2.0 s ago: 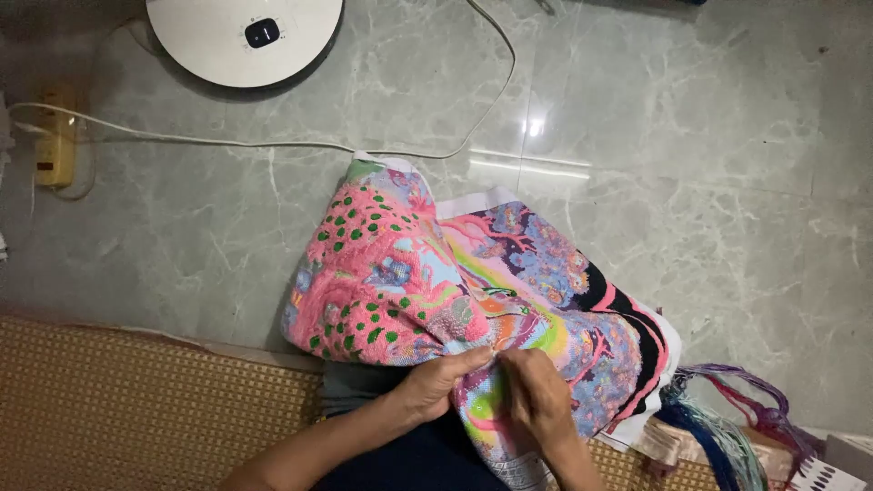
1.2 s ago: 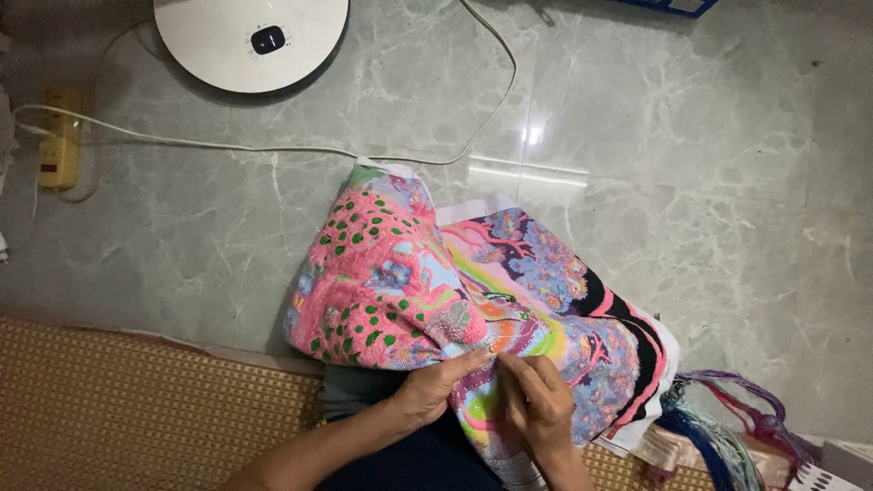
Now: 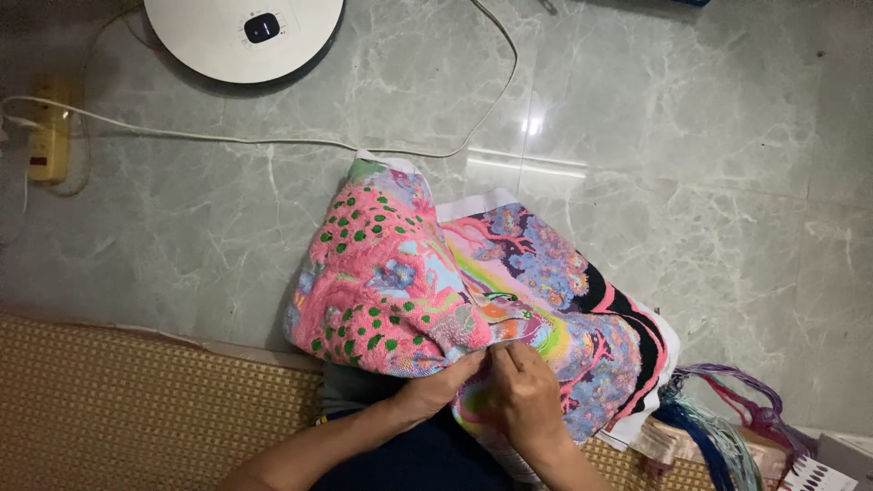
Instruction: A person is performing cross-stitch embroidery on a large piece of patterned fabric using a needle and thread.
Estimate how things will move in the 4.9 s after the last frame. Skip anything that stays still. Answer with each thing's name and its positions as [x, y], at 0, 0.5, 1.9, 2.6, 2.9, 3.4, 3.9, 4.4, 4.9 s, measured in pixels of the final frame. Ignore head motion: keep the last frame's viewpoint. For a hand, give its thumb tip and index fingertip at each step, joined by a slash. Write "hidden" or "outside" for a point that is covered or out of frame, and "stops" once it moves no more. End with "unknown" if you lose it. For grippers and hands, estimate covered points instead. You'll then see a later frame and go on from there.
embroidery needle with thread: [490, 348] [493, 350] [493, 353] [496, 358] [501, 358] [490, 361] [500, 363] [509, 365] [502, 361]
left hand: [480, 361]/[489, 348] [477, 359]/[490, 350] [479, 360]/[495, 358] [484, 361]/[497, 359] [485, 362]/[498, 351] [489, 374]/[500, 359] stops
right hand: [490, 368]/[488, 347] [499, 362]/[496, 346] [502, 366]/[497, 355] [502, 364]/[504, 365] [508, 361]/[506, 363] [490, 377]/[490, 357] [495, 433]/[506, 440] [520, 381]/[515, 361] [510, 379]/[509, 358]

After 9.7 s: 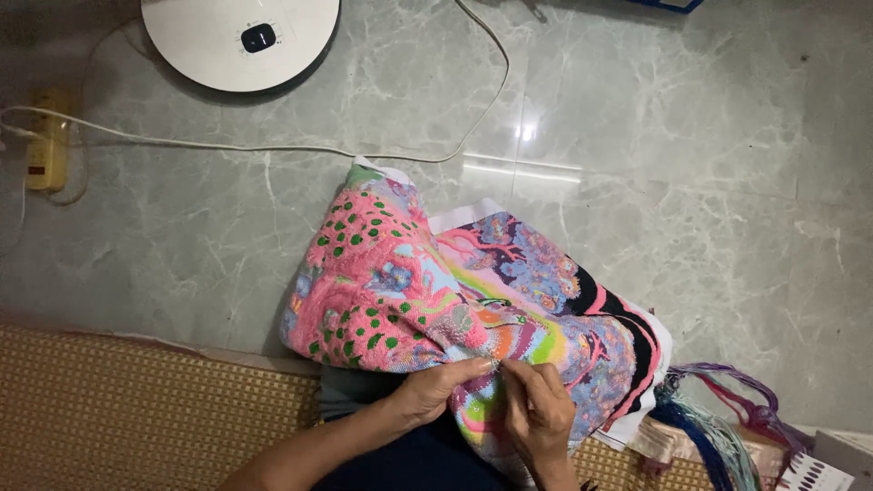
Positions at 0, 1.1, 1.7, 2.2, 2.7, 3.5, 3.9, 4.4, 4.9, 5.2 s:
embroidery needle with thread: [498, 361] [497, 359] [496, 358] [494, 363] [504, 363] [503, 427] [503, 404] [503, 365] [500, 360] [496, 361]
right hand: [507, 378]/[508, 361] [507, 378]/[504, 357] [507, 372]/[503, 359] [501, 371]/[499, 365] [512, 368]/[509, 367] [517, 481]/[532, 478] unknown

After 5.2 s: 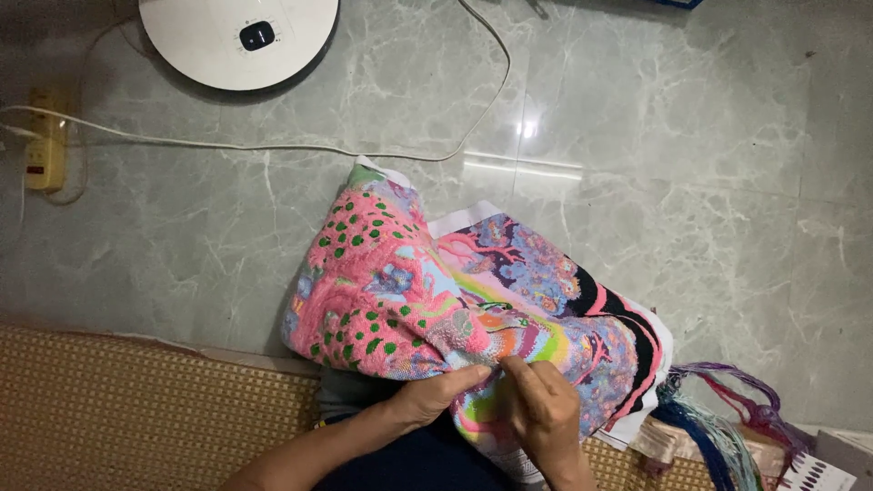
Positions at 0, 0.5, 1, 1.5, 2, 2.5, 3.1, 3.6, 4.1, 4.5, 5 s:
embroidery needle with thread: [496, 360] [498, 357] [501, 359] [498, 360] [502, 362] [490, 351] [533, 334] [511, 344] [502, 355] [495, 354] [495, 357]
right hand: [508, 381]/[505, 357] [507, 371]/[506, 358] [510, 374]/[506, 354] [506, 373]/[503, 356] [513, 368]/[511, 360] [497, 369]/[494, 346] [563, 320]/[561, 321] [515, 358]/[522, 331] [513, 369]/[507, 356] [505, 374]/[503, 353] [506, 382]/[499, 355]

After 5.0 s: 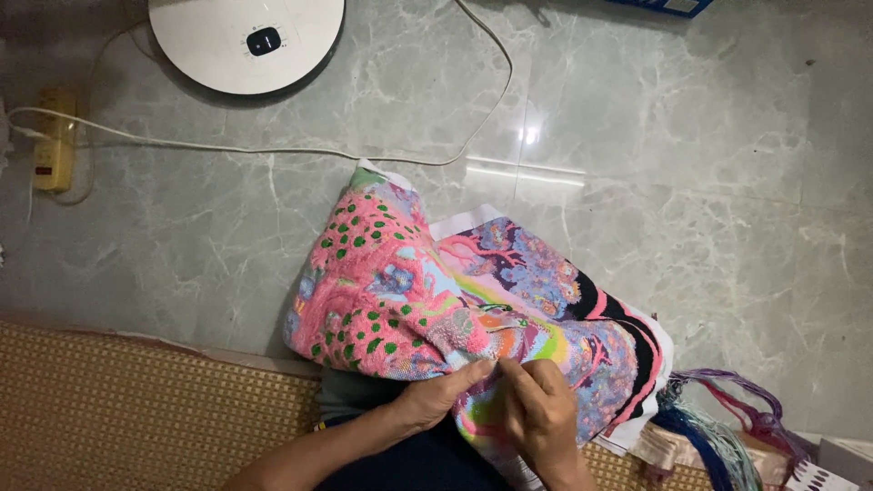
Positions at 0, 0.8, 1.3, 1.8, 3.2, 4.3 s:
embroidery needle with thread: [498, 360] [497, 364] [496, 366] [502, 367] [558, 435] [497, 361]
left hand: [485, 368]/[501, 356] [482, 369]/[503, 371] [484, 371]/[502, 374] [486, 376]/[500, 371] [489, 384]/[506, 383] [484, 370]/[504, 366]
right hand: [509, 386]/[502, 359] [505, 377]/[502, 365] [506, 377]/[502, 368] [510, 368]/[507, 371] [574, 442]/[585, 469] [509, 382]/[506, 359]

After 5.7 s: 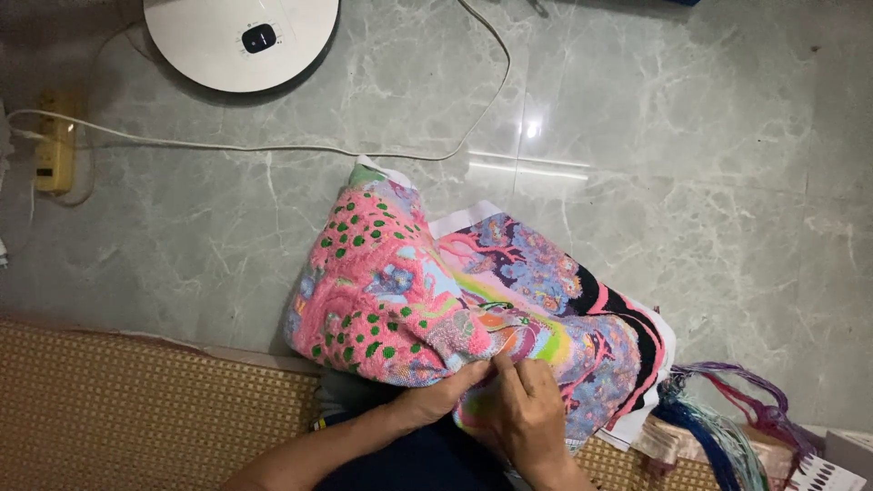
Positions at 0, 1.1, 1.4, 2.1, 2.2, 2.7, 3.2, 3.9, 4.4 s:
left hand: [482, 366]/[498, 347] [485, 367]/[501, 355] [484, 366]/[500, 356] [485, 366]/[500, 356] [484, 365]/[502, 360] [485, 365]/[499, 351] [483, 372]/[495, 365] [485, 367]/[500, 358] [483, 366]/[503, 354]
right hand: [488, 385]/[497, 351] [508, 379]/[504, 358] [509, 382]/[503, 358] [511, 375]/[505, 356] [509, 376]/[505, 356] [508, 375]/[505, 356] [506, 375]/[503, 349] [510, 379]/[508, 359] [513, 381]/[504, 357]

